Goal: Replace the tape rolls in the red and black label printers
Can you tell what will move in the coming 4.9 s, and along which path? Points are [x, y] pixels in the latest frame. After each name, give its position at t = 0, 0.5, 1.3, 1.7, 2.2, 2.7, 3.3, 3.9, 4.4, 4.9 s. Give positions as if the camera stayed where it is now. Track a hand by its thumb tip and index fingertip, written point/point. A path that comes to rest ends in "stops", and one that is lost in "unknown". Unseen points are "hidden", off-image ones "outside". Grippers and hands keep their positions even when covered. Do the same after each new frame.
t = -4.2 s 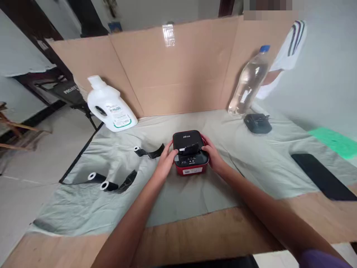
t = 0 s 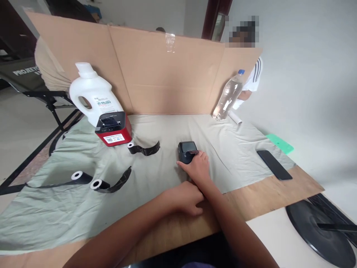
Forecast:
black tape roll with white core: [134, 148] [134, 148] [134, 148] [134, 148] [134, 148] [134, 148] [134, 148] [134, 148] [129, 146] [135, 136]
thin black tape roll with hollow core: hidden hidden hidden hidden hidden [188, 147] [147, 142] [141, 150] [137, 155] [137, 155]
left hand: [203, 212]/[207, 206] [177, 159]/[180, 148] [177, 159]/[179, 152] [178, 158]/[180, 151] [185, 157]/[183, 154] [185, 158]/[182, 154] [184, 158]/[180, 155] [185, 159]/[180, 149] [184, 158]/[179, 151] unknown
right hand: [180, 162]/[196, 154] [188, 169]/[196, 140] [189, 169]/[193, 143] [188, 169]/[192, 143] [200, 141]/[193, 136] [189, 150]/[186, 147] [145, 145]/[141, 142] [102, 174]/[105, 167] [118, 143]/[118, 144] [134, 144]/[133, 136]

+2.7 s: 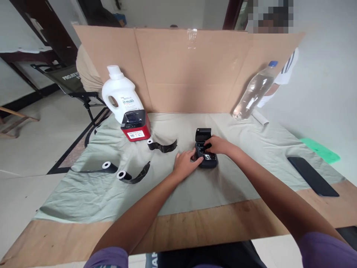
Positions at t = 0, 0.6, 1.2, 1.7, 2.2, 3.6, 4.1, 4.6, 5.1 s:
black tape roll with white core: [152, 144] [152, 144] [152, 144] [148, 142] [154, 133] [205, 144] [200, 151] [203, 151] hidden
thin black tape roll with hollow core: [204, 147] [165, 140] [159, 147] [155, 152] stops
right hand: [206, 150]/[203, 147] [163, 143]/[160, 140] [126, 166]/[128, 161] [139, 139]/[139, 140] [152, 141]/[152, 133] [211, 140]/[207, 138] [208, 145]/[204, 143] [208, 140]/[205, 135] [206, 148]/[205, 142]

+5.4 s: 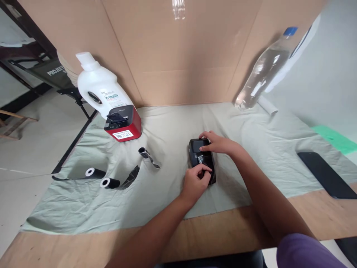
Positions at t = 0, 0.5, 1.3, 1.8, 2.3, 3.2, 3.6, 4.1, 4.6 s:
red label printer with black lid: [123, 124] [123, 124] [123, 124] [123, 124] [123, 124] [124, 124] [131, 121] [200, 144] [199, 145]
small black label printer: [201, 158] [202, 159] [205, 154] [268, 119] [269, 122] [266, 121] stops
left hand: [208, 173]/[212, 173] [209, 173]/[212, 173] [202, 143]/[193, 139] [264, 111]/[257, 113] [267, 114]/[260, 116] [107, 120]/[108, 119] [117, 123]/[118, 116] [192, 155]/[184, 138] [190, 156]/[183, 140]
right hand: [201, 148]/[200, 140] [202, 150]/[198, 140] [212, 168]/[211, 146] [268, 131]/[271, 118] unknown

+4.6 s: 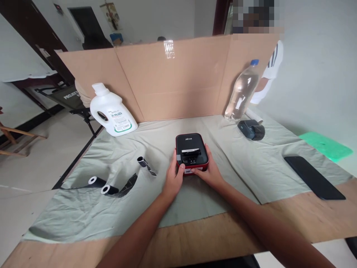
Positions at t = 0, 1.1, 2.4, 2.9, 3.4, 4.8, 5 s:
black tape roll with white core: [109, 191] [109, 191] [109, 191] [109, 191] [109, 191] [119, 169] [139, 160]
black tape roll with white core: hidden hidden [189, 148] [181, 133] [119, 146] [125, 149] [125, 149]
left hand: [182, 163]/[176, 149] [183, 165]/[180, 160] stops
right hand: [191, 170]/[205, 143] [191, 169]/[203, 144] [190, 150]/[187, 151] [176, 141]/[176, 137] [118, 148]/[123, 144] [118, 169]/[121, 169] [138, 154]/[141, 160]

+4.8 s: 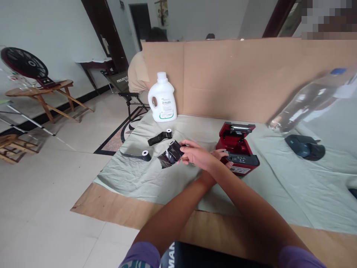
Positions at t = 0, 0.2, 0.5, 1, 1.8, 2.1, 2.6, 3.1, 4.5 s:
black tape roll with white core: [176, 150] [200, 146] [228, 136] [234, 139] [234, 149] [238, 151] [241, 156] hidden hidden
black tape roll with white core: [167, 135] [167, 135] [167, 135] [167, 135] [167, 135] [167, 135] [167, 135] [167, 135] [165, 145]
left hand: [232, 162]/[229, 156] [227, 163]/[228, 157] [224, 160]/[221, 153] [215, 153]/[213, 154] [234, 170]/[238, 161] [237, 165]/[239, 161] [239, 171]/[243, 167] [231, 164]/[226, 142] [171, 143]/[168, 141]
right hand: [179, 149]/[179, 150] [207, 140]/[203, 147] [230, 134]/[233, 139] [236, 136]/[241, 142] [238, 147]/[232, 146] [239, 147]/[236, 148] [259, 143]/[256, 143] [254, 153]/[254, 142] [254, 154]/[248, 146]

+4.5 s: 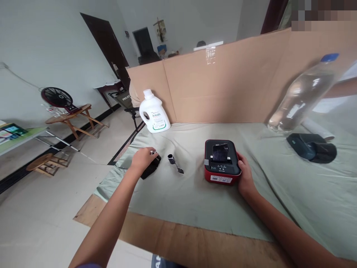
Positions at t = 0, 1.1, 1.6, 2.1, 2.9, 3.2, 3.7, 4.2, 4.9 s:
red label printer with black lid: [221, 162] [167, 129] [161, 137] stops
small black label printer: [311, 147] [311, 147] [311, 147] [311, 147] [286, 154] [229, 165] [227, 166] stops
right hand: [237, 160]/[233, 152] [167, 139]/[173, 121] [160, 143]/[163, 129] [221, 150]/[220, 141] [274, 147]/[288, 137] [219, 158]/[228, 152] [212, 155]/[225, 145] [237, 146]/[229, 143] [239, 145]/[232, 140]

